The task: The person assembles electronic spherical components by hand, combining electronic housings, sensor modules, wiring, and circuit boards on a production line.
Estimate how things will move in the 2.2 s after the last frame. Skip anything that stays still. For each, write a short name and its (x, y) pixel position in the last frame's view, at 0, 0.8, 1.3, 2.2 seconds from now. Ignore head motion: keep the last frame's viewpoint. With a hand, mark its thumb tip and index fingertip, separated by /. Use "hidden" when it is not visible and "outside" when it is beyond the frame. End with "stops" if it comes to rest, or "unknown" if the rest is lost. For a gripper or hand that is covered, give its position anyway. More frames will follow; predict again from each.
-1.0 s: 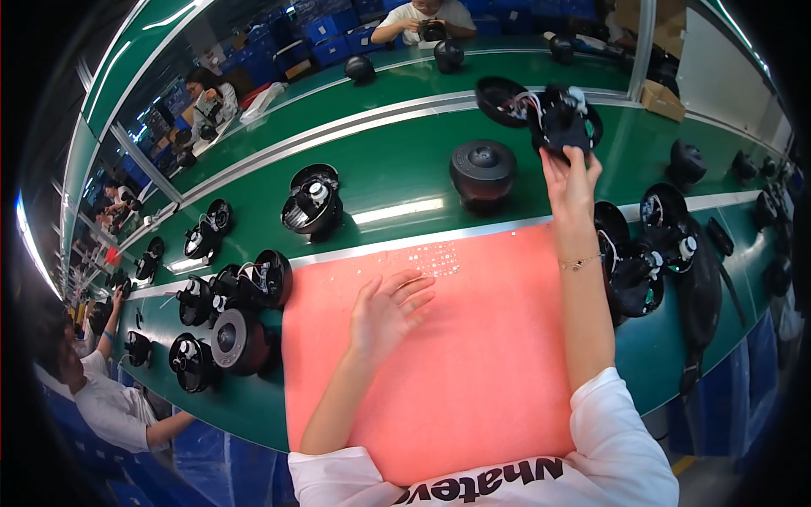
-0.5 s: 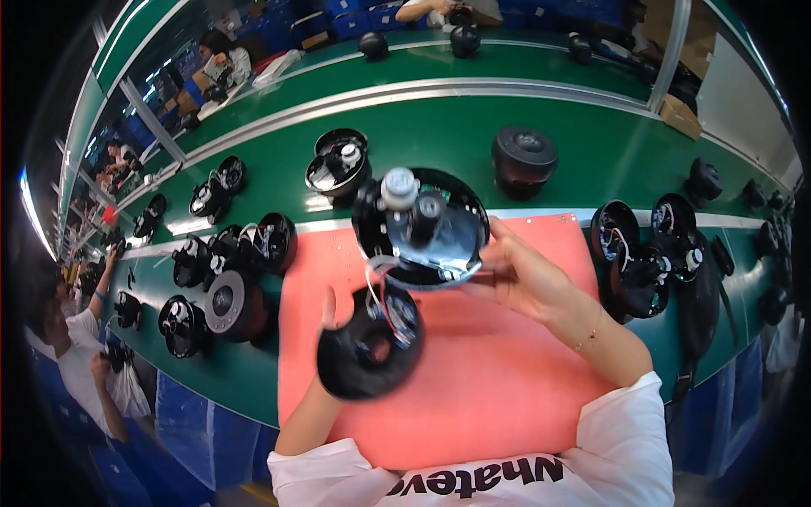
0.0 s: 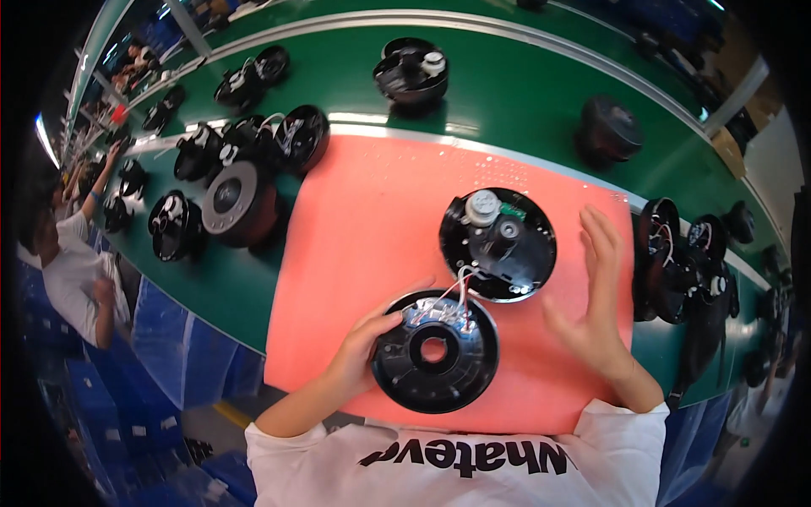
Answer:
black dome cover with wired circuit board: (433, 351) (505, 358) (542, 280) (504, 247)
left hand: (403, 314)/(427, 285) (422, 335)/(435, 288) (475, 308)/(495, 265) (484, 281)/(441, 263)
right hand: (542, 292)/(573, 215) (527, 384)/(519, 373) (583, 293)/(560, 215) (538, 237)/(518, 196)

